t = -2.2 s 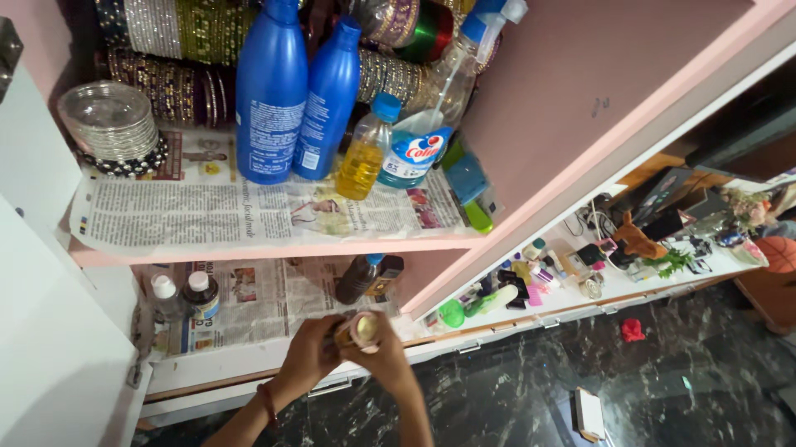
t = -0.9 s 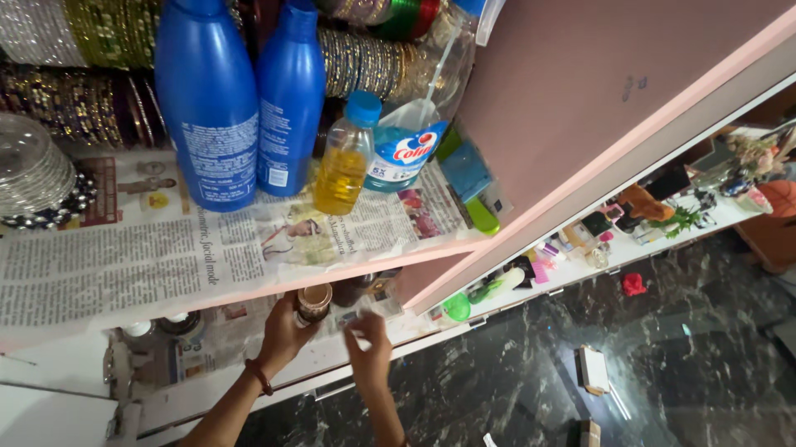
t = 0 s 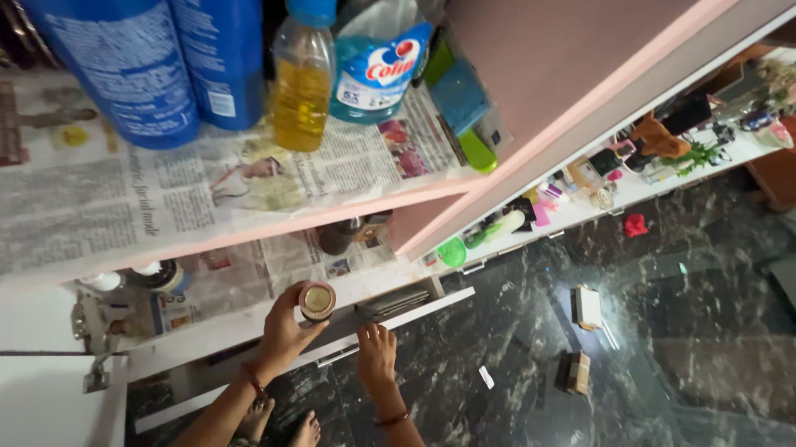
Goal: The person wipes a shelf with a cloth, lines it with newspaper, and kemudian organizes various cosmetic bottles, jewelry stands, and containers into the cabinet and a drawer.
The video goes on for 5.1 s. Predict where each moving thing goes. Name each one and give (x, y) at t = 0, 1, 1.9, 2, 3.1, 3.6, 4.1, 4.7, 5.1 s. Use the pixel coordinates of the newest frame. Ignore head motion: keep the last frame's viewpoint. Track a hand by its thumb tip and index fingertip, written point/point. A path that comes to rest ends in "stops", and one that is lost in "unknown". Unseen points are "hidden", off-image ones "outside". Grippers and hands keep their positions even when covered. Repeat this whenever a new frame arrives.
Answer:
small dark jar: (310, 318) (343, 374) hidden hidden hidden hidden hidden hidden hidden
small gold-rimmed glass jar: (317, 299) (377, 355) (284, 337) (278, 338) (222, 356) (212, 369) (198, 387) hidden hidden
white drawer: (326, 344) (325, 368) stops
Colin spray bottle: (379, 56) (379, 56) (379, 56) (379, 56) (379, 56) (379, 56) (379, 56) (379, 56) (463, 46)
left hand: (326, 321)/(311, 285) (348, 388)/(340, 362) (242, 362)/(241, 350) (245, 360)/(242, 356) (232, 366)/(234, 356) (255, 360)/(255, 350) (360, 310)/(360, 295) (326, 185)/(329, 170) (331, 216)/(299, 136)
right hand: (363, 343)/(360, 329) (363, 375)/(377, 347) (291, 358)/(307, 330) (290, 361)/(307, 327) (239, 376)/(234, 362) (308, 363)/(317, 342) (406, 311)/(411, 293) outside (442, 77)/(514, 24)

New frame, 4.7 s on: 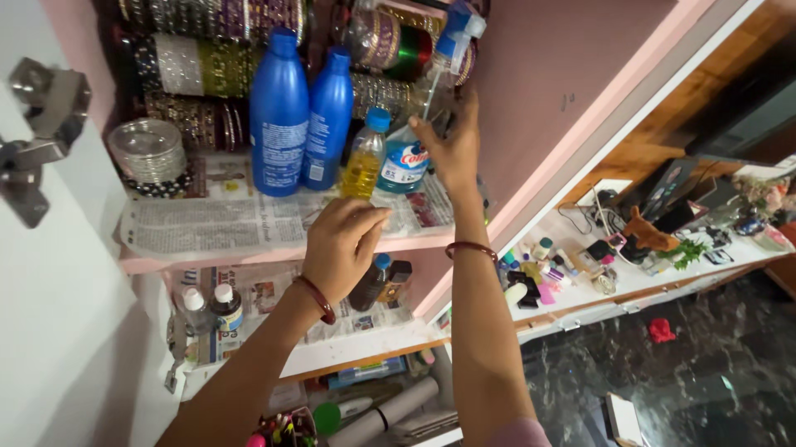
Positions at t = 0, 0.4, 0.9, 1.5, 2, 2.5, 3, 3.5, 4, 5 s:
Colin spray bottle: (420, 124) (456, 153) (429, 348) (320, 298) (335, 292) (339, 284) (359, 313) (428, 311) (420, 307) (410, 289)
large blue bottle: (279, 118) (279, 118) (279, 118) (279, 118) (279, 118) (279, 118) (279, 118) (279, 118) (279, 118) (282, 79)
left hand: (383, 221)/(386, 212) (388, 233)/(375, 190) (418, 390)/(422, 351) (321, 313)/(309, 287) (340, 309)/(326, 278) (341, 296)/(329, 270) (352, 334)/(345, 310) (419, 329)/(414, 305) (406, 331)/(402, 300) (311, 143)/(228, 82)
right hand: (416, 122)/(471, 86) (444, 167)/(479, 139) (428, 379)/(435, 330) (405, 402)/(409, 363) (411, 405)/(415, 368) (412, 413)/(417, 379) (417, 425)/(426, 399) (419, 437)/(428, 414) (427, 436)/(434, 416) (352, 169)/(388, 125)

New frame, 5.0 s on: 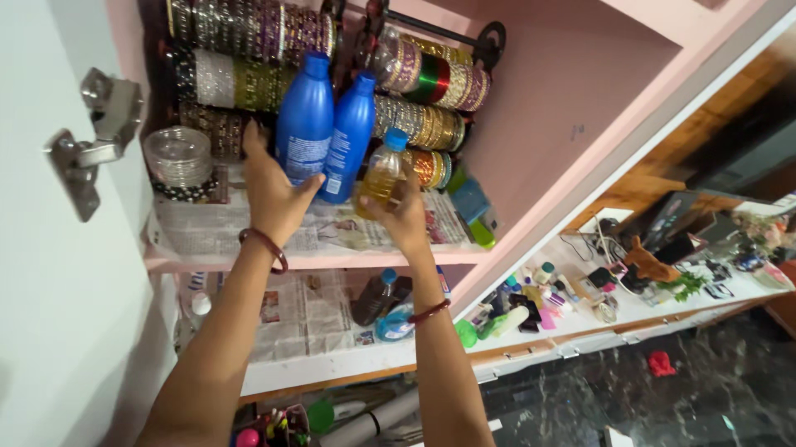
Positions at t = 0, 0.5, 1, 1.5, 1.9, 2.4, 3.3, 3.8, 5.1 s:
large blue bottle: (305, 122) (290, 124) (362, 272) (352, 343) (342, 310) (347, 314) (344, 310) (340, 309) (349, 306)
yellow oil bottle with blue cap: (381, 178) (445, 220) (448, 348) (396, 388) (360, 345) (351, 342) (354, 338) stops
left hand: (324, 176)/(252, 119) (310, 170)/(230, 121) (367, 340)/(358, 248) (355, 375)/(339, 320) (347, 323)/(334, 292) (348, 325)/(344, 296) (345, 328)/(333, 294) (344, 320)/(335, 292) (344, 324)/(340, 287)
right hand: (361, 200)/(396, 160) (416, 240)/(455, 214) (429, 372)/(457, 334) (380, 402)/(397, 376) (349, 355)/(364, 336) (341, 356)/(354, 332) (349, 346)/(367, 337) (347, 341)/(368, 333) (339, 351)/(379, 323)

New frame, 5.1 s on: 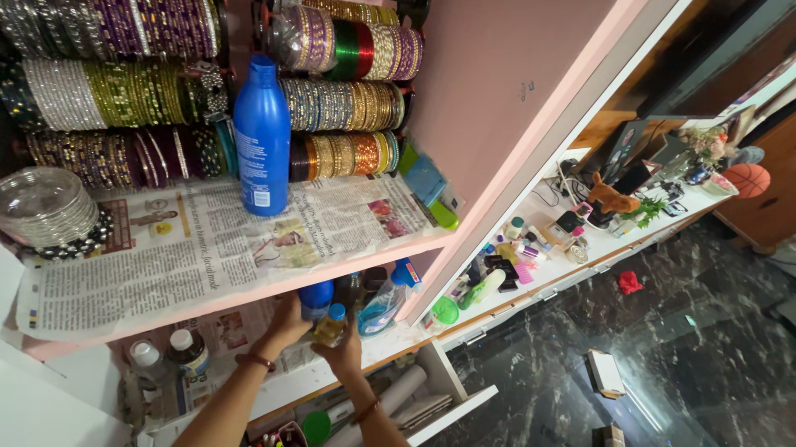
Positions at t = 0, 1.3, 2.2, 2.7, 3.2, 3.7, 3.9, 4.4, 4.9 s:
Colin spray bottle: (386, 302) (467, 316) (371, 277) (374, 281) (376, 278) (377, 272) stops
slim blue bottle: (262, 137) (262, 137) (262, 137) (262, 137) (262, 137) (262, 137) (262, 137) (262, 137) (267, 103)
amber bottle with black cap: (372, 282) hidden (362, 354) (363, 345) (369, 333) (366, 293) (365, 295) (356, 313) (356, 313)
left hand: (313, 318)/(302, 281) (380, 336)/(388, 320) (356, 362)/(368, 334) (363, 353)/(368, 317) (368, 344)/(369, 306) (365, 304)/(374, 278) (363, 304)/(371, 277) (358, 329)/(357, 307) (305, 149)/(198, 94)
right hand: (314, 346)/(350, 309) (467, 318)/(481, 307) (374, 263)/(372, 249) (369, 264)/(377, 245) (369, 265)/(397, 257) (384, 319)/(397, 304) (360, 334)/(378, 309) (362, 308)/(376, 298) (429, 253)/(432, 248)

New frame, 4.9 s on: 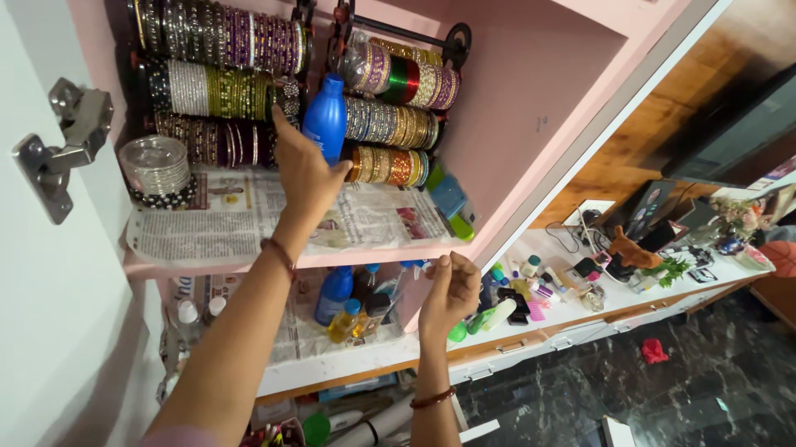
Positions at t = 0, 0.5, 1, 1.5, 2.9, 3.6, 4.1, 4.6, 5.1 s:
slim blue bottle: (325, 122) (324, 130) (368, 369) (307, 293) (306, 302) stops
lime green comb: (455, 219) (455, 219) (455, 219) (455, 219) (452, 212) (515, 335) (467, 391) (366, 403) (274, 342)
small flat blue comb: (448, 196) (448, 196) (448, 196) (448, 196) (432, 194) (426, 222) (431, 217) stops
left hand: (350, 161)/(275, 108) (334, 167)/(277, 115) (355, 413)/(380, 329) (320, 307)/(290, 277) (434, 233)/(436, 215) (456, 276)/(447, 243) (420, 351)/(418, 347) (365, 398)/(362, 394) (291, 358)/(288, 361)
right hand: (446, 259)/(449, 256) (462, 298)/(467, 293) (439, 338)/(444, 332) (434, 348)/(440, 337) (470, 244)/(472, 247) (553, 400)/(552, 392) (517, 439)/(522, 421) (407, 441)/(405, 434) (321, 416)/(323, 402)

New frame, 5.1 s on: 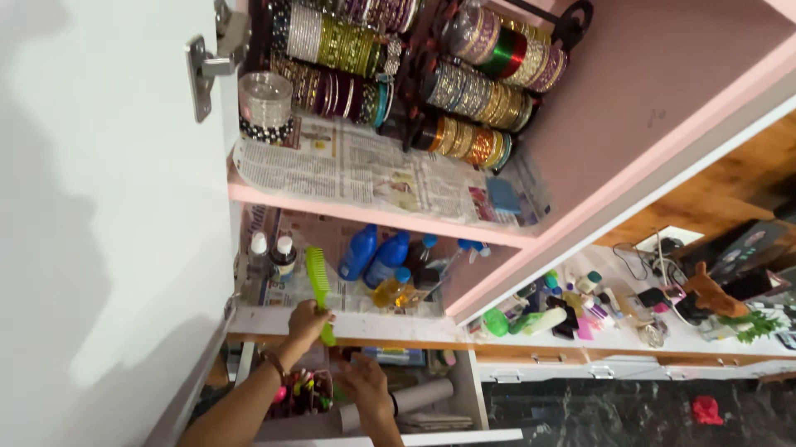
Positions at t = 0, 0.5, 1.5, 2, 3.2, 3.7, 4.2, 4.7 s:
lime green comb: (320, 292) (322, 270) (317, 265) (317, 265) (272, 266) (260, 259) (270, 272) (270, 272)
small flat blue comb: (502, 195) (502, 195) (502, 195) (502, 195) (502, 195) (502, 195) (502, 195) (461, 195)
dark bottle with white cap: (284, 256) (284, 256) (309, 278) (368, 289) (360, 290) stops
clear bottle with white cap: (257, 257) (257, 257) (262, 274) (291, 267) (339, 283) stops
left hand: (331, 311)/(328, 313) (329, 288)/(323, 285) (281, 291)/(259, 279) (301, 267)/(276, 260) (281, 290)/(269, 281) (264, 286)/(258, 285) (337, 310)/(329, 297) (376, 321)/(371, 305)
right hand: (351, 370)/(354, 358) (358, 362)/(357, 357) (295, 294)/(313, 271) (356, 298)/(382, 284) (357, 348)/(371, 328) (372, 336)/(384, 318) (520, 242)/(528, 226) (437, 242)/(453, 208)

